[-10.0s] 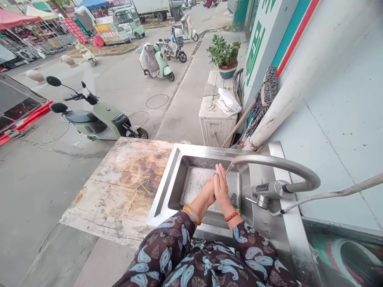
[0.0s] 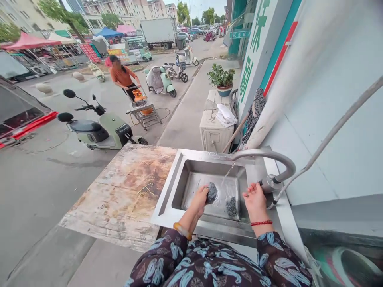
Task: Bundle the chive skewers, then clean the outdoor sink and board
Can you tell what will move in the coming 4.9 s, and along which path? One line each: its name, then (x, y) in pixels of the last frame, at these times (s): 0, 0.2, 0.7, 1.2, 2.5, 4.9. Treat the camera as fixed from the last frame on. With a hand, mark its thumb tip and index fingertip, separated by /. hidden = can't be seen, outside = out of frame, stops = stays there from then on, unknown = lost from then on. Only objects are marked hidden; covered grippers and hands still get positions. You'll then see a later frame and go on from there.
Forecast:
grey cleaning cloth: (211, 193) (211, 191) (211, 189) (210, 190) (217, 192) (191, 195)
metal faucet lever: (261, 194) (262, 193) (252, 199) stops
left hand: (211, 190)/(211, 186) (211, 188)/(210, 185) (211, 185)/(211, 182) (210, 186)/(209, 184) (214, 191)/(214, 183) (188, 189)/(191, 199)
right hand: (256, 183)/(252, 184) (257, 183)/(253, 185) (237, 182)/(234, 182) (246, 188)/(244, 189) (221, 188)/(212, 186) (188, 191)/(191, 200)

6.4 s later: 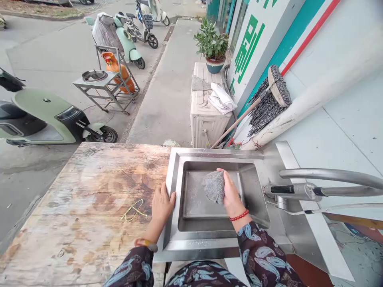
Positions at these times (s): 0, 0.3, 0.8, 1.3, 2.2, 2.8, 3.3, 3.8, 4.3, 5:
grey cleaning cloth: (214, 187) (248, 158) (194, 151) (176, 153) (159, 212) (231, 250) (200, 238) (278, 214) (278, 233) (305, 211)
left hand: (172, 192)/(166, 183) (173, 190)/(165, 181) (173, 193)/(164, 182) (173, 196)/(166, 186) (109, 259)/(113, 249) (167, 228)/(164, 217) (176, 216)/(165, 207) (179, 213)/(168, 209) (180, 214)/(167, 212) (177, 214)/(165, 213)
right hand: (224, 171)/(217, 171) (256, 156)/(259, 153) (190, 158)/(191, 149) (178, 154)/(174, 148) (162, 210)/(155, 208) (242, 255)/(236, 246) (200, 233)/(195, 232) (275, 220)/(275, 207) (298, 252)/(284, 232) (317, 223)/(305, 208)

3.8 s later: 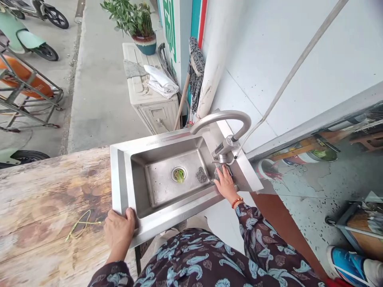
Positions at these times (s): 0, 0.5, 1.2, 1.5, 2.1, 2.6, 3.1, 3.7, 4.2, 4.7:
grey cleaning cloth: (220, 171) (223, 186) (231, 161) (232, 159) (232, 164) (248, 193) (218, 183) (219, 130) (240, 131) hidden
left hand: (130, 208)/(118, 210) (129, 209)/(117, 213) (127, 210)/(116, 215) (129, 210)/(119, 213) (127, 211)/(117, 215) (127, 212)/(117, 215) (197, 191)/(192, 176) (219, 127)/(216, 128) (241, 122)/(242, 121) (228, 123)/(226, 123)
right hand: (218, 177)/(218, 167) (235, 192)/(227, 183) (238, 166)/(231, 159) (237, 154)/(230, 149) (238, 161)/(231, 154) (256, 185)/(246, 175) (232, 177)/(225, 172) (256, 169)/(252, 161) (253, 165)/(252, 160) (254, 164)/(252, 160)

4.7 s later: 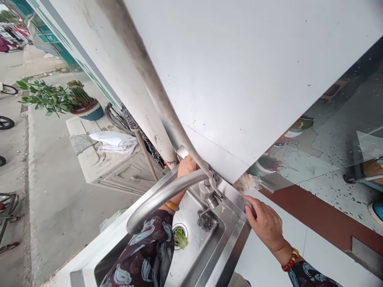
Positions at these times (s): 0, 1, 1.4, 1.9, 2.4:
grey cleaning cloth: hidden hidden (144, 270) (121, 261) outside
right hand: (249, 205)/(245, 198) (249, 209)/(246, 201) (253, 220)/(248, 206) (257, 227)/(250, 208) outside/(207, 273)

